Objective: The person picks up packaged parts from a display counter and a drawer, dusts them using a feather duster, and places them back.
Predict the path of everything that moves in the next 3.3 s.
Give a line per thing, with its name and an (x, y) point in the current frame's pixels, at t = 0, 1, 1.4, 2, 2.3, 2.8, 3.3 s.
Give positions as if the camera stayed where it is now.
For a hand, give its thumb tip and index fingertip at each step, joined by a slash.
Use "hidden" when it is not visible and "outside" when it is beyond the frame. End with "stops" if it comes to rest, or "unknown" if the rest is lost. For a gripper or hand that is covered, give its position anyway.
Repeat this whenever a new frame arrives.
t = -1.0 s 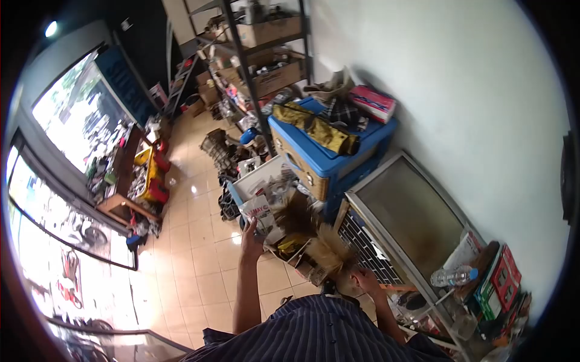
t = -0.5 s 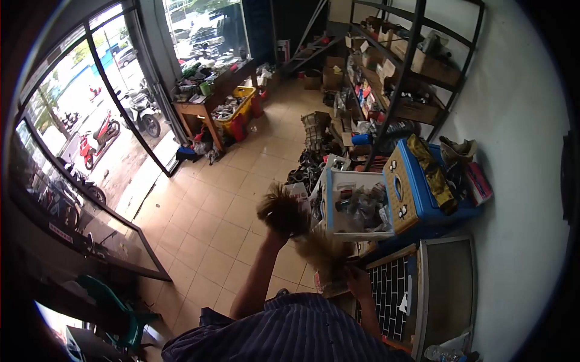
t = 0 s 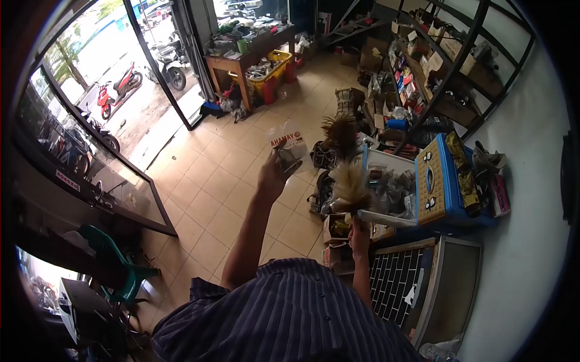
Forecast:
brown feather duster: (347, 170) (315, 210) (332, 208) (346, 234) (341, 235) (344, 241) (346, 245)
small white packaged part with red lettering: (289, 148) (289, 175) (289, 183) hidden hidden hidden hidden
left hand: (277, 150)/(288, 141) (285, 176)/(291, 168) (294, 192)/(296, 186) (322, 207)/(329, 202) (320, 208)/(327, 211) (328, 214)/(332, 219) (332, 217)/(336, 221)
right hand: (355, 220)/(349, 229) (350, 242)/(349, 251) (366, 244)/(368, 250) (381, 258)/(378, 259) (443, 278)/(441, 269) (528, 306)/(535, 296) (526, 311)/(534, 300)

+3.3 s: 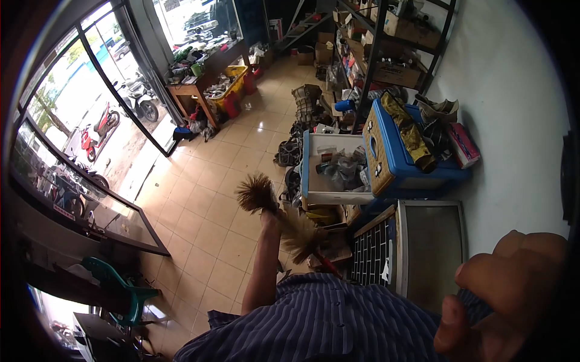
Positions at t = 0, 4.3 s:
right hand: (467, 268)/(473, 245) (419, 282)/(403, 262)

